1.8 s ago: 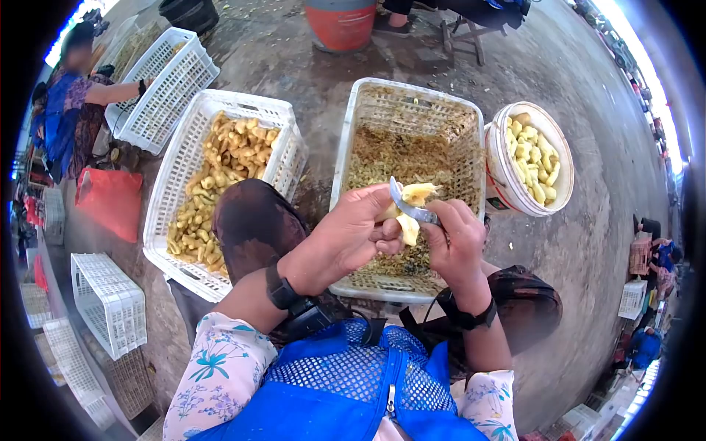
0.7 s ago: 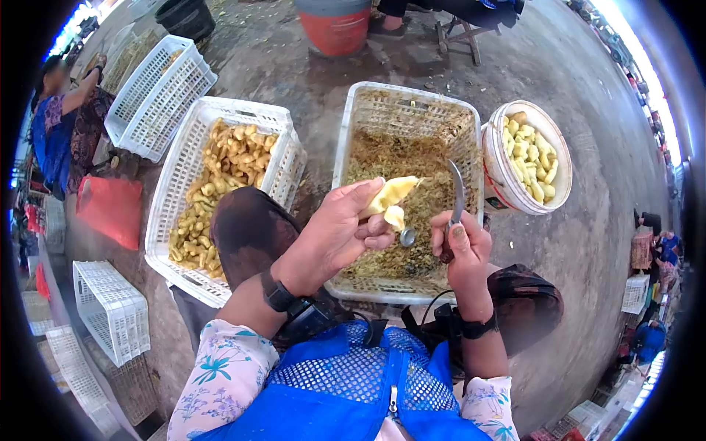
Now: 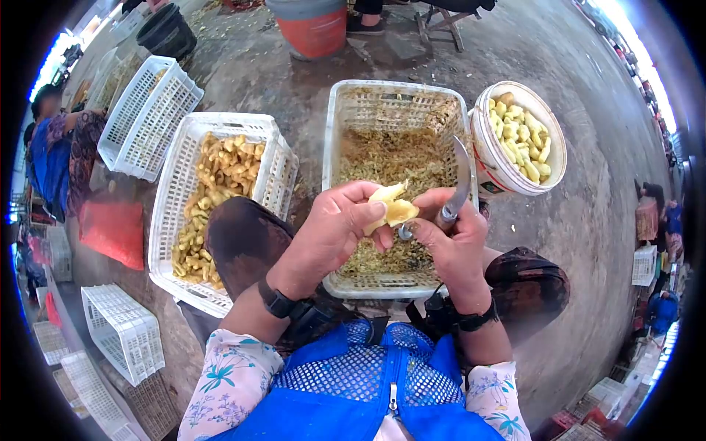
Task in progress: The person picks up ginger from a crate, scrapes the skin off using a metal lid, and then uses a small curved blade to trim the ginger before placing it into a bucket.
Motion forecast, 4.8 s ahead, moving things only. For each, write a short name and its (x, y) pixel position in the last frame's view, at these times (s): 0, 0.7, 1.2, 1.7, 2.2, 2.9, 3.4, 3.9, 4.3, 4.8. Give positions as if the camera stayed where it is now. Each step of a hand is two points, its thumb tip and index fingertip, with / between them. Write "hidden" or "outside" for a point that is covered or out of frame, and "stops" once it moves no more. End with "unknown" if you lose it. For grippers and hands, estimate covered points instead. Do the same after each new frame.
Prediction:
peeled ginger piece: (392, 206) (366, 188) (361, 184) (359, 185) (362, 185) (371, 184) (359, 188) (357, 195) (355, 197) (351, 201)
small curved knife: (458, 195) (409, 228) (403, 218) (392, 222) (389, 225) (396, 226) (385, 227) (375, 234) (375, 239) (438, 216)
left hand: (380, 203)/(396, 195) (364, 195)/(374, 164) (369, 197)/(370, 166) (371, 199)/(369, 170) (368, 199)/(364, 171) (377, 195)/(382, 171) (374, 187)/(377, 178) (368, 179)/(373, 176) (346, 159)/(374, 169) (369, 205)/(380, 188)
right hand: (410, 221)/(419, 205) (408, 255)/(396, 249) (402, 241)/(390, 240) (391, 244)/(375, 248) (391, 245)/(374, 252) (403, 243)/(382, 252) (385, 246)/(379, 246) (382, 247)/(362, 258) (390, 253)/(361, 265) (439, 237)/(430, 236)

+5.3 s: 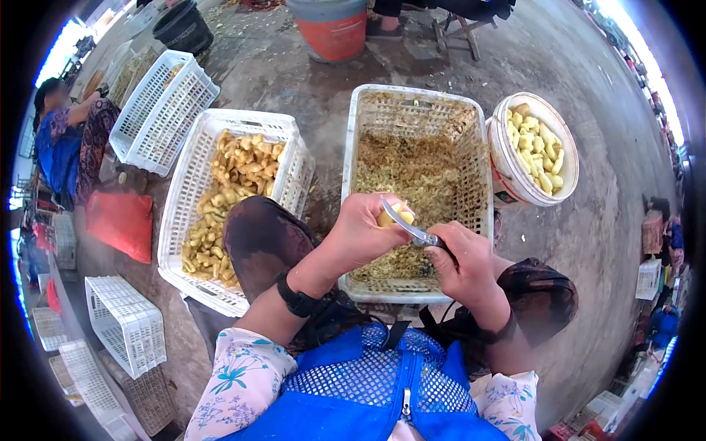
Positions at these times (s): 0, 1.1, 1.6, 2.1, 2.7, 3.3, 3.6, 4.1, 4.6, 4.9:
peeled ginger piece: (394, 216) (392, 208) (402, 229) (411, 229) (413, 237) (409, 221) (407, 227) (410, 240) (407, 217) (403, 220)
small curved knife: (411, 230) (458, 189) (407, 222) (416, 214) (433, 220) (464, 193) (430, 228) (421, 201) (448, 196) (473, 189)
left hand: (411, 233)/(410, 221) (406, 210)/(415, 203) (412, 239)/(414, 230) (419, 207)/(428, 223) (424, 216)/(433, 228) (412, 220)/(422, 210) (401, 226)/(417, 216) (409, 247)/(423, 238) (413, 224)/(417, 210) (397, 201)/(422, 216)
right hand: (430, 248)/(432, 236) (447, 218)/(447, 210) (431, 226)/(423, 214) (436, 219)/(439, 215) (435, 224)/(440, 223) (444, 218)/(450, 206) (434, 240)/(441, 229) (447, 209)/(452, 200) (424, 227)/(428, 218) (436, 217)/(436, 211)

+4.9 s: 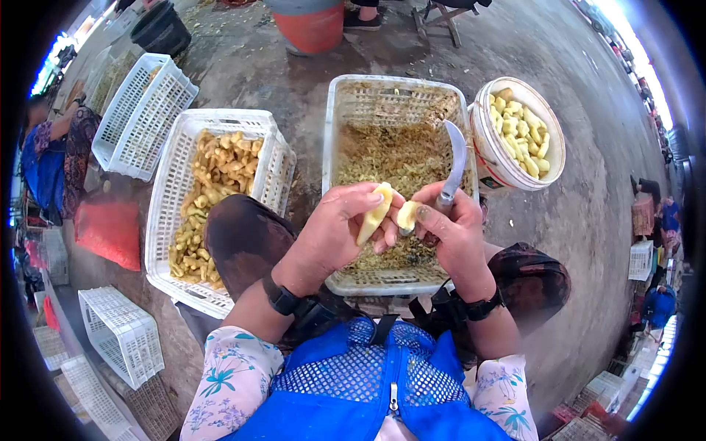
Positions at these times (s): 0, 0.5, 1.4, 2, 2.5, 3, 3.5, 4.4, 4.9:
peeled ginger piece: (383, 212) (393, 213) (388, 214) (384, 202) (363, 189) (362, 193) stops
small curved knife: (455, 176) (456, 179) (422, 204) (426, 204) (404, 234) (407, 237) (404, 235) (405, 220) (403, 218)
left hand: (375, 192)/(403, 206) (397, 217)/(407, 207) (397, 221)/(407, 203) (388, 213)/(398, 189) (366, 206)/(378, 177) (370, 215)/(378, 181) (368, 210)/(377, 181) (367, 185)/(368, 180) (365, 181)/(368, 176)
right hand: (417, 207)/(417, 201) (420, 210)/(421, 204) (413, 232)/(421, 221) (414, 232)/(426, 218) (414, 260)/(419, 247) (412, 261)/(417, 247) (412, 253)/(422, 239) (422, 234)/(430, 215) (415, 234)/(421, 218)

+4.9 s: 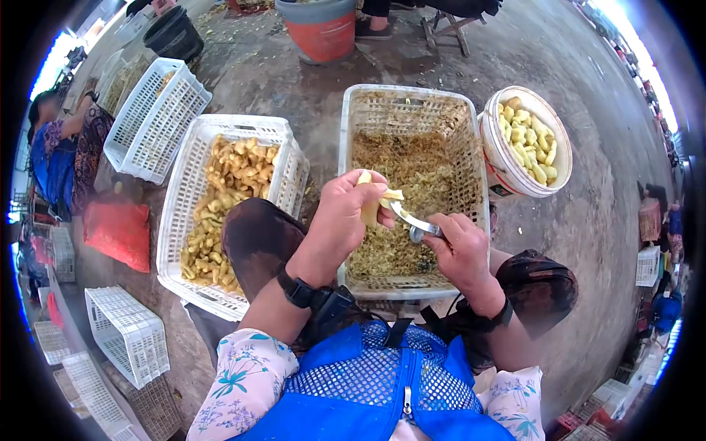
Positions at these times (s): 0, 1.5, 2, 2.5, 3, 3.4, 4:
peeled ginger piece: (375, 196) (381, 207) (381, 209) (385, 213) (384, 215) (382, 220) (386, 222)
small curved knife: (417, 223) (436, 225) (429, 227) (433, 233) (434, 232) (431, 239) (431, 244)
left hand: (382, 186)/(385, 182) (388, 207)/(396, 197) (392, 212)/(398, 203) (391, 218)/(400, 207) (386, 215)/(400, 205) (385, 221)/(401, 213) (391, 227)/(402, 216)
right hand: (428, 238)/(435, 222) (440, 249)/(432, 251) (437, 250)/(422, 263) (446, 251)/(426, 275) (440, 257)/(426, 264) (442, 261)/(422, 275) (441, 265)/(427, 283)

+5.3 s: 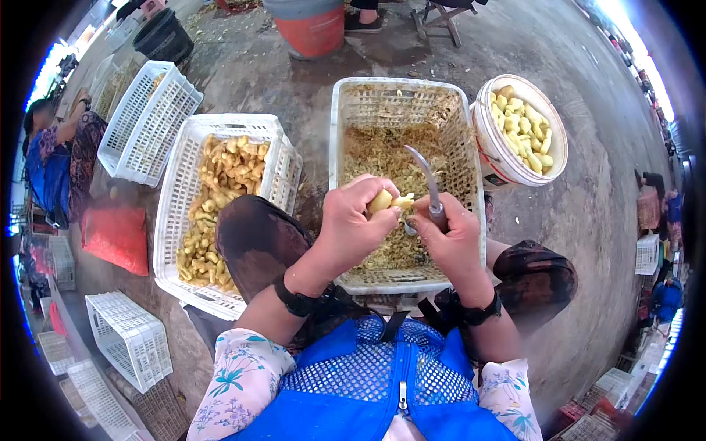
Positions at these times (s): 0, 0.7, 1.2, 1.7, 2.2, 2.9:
peeled ginger piece: (389, 202) (388, 203) (381, 201) (377, 200) (362, 196) (517, 124)
small curved knife: (431, 187) (409, 191) (406, 187) (398, 192) (433, 189) (535, 216)
left hand: (395, 212)/(393, 199) (394, 212)/(391, 201) (389, 211)/(386, 200) (389, 209)/(389, 200) (362, 191)/(367, 182) (524, 115)/(526, 116)
right hand: (410, 219)/(421, 208) (406, 214)/(413, 206) (398, 215)/(409, 206) (394, 217)/(405, 214) (417, 224)/(421, 216) (519, 243)/(515, 235)

